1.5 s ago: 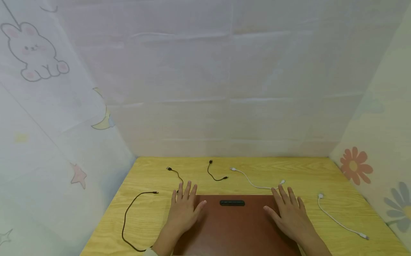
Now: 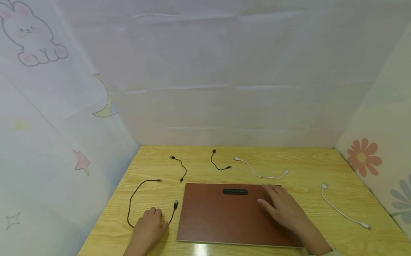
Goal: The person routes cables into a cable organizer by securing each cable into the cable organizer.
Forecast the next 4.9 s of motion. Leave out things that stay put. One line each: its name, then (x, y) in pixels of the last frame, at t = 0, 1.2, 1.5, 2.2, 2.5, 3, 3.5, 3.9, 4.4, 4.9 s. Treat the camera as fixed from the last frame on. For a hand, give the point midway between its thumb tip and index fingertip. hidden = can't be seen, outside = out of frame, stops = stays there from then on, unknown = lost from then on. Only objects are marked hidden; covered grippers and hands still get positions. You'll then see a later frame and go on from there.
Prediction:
long black USB cable: (128, 222) (128, 222) (128, 220) (134, 218) (141, 217) (152, 217) (160, 218) (166, 219) (171, 222) (174, 226)
left hand: (168, 223) (165, 229) (165, 224) (173, 209) (181, 207) (193, 209) (202, 213) (207, 217) (211, 221) (214, 224)
right hand: (265, 193) (238, 192) (232, 192) (219, 194) (213, 194) (208, 195) (211, 197) (210, 195) (216, 193) (219, 190)

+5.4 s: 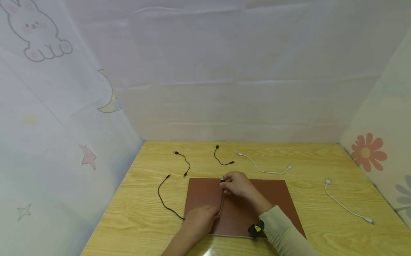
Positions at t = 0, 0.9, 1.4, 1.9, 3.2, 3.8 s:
long black USB cable: (183, 218) (188, 214) (191, 213) (193, 212) (186, 209) (185, 208)
left hand: (222, 219) (226, 216) (227, 214) (227, 212) stops
right hand: (225, 184) (230, 182) (231, 180) (232, 177) stops

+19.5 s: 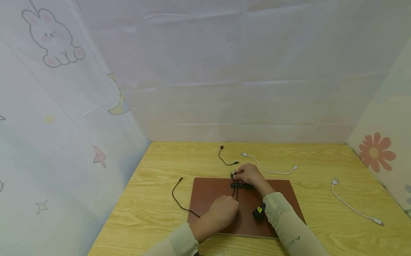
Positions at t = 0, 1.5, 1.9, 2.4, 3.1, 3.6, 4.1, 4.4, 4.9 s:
left hand: (238, 212) (240, 217) (243, 218) (244, 218) (243, 218) (241, 217) (238, 218) (237, 216) (237, 214)

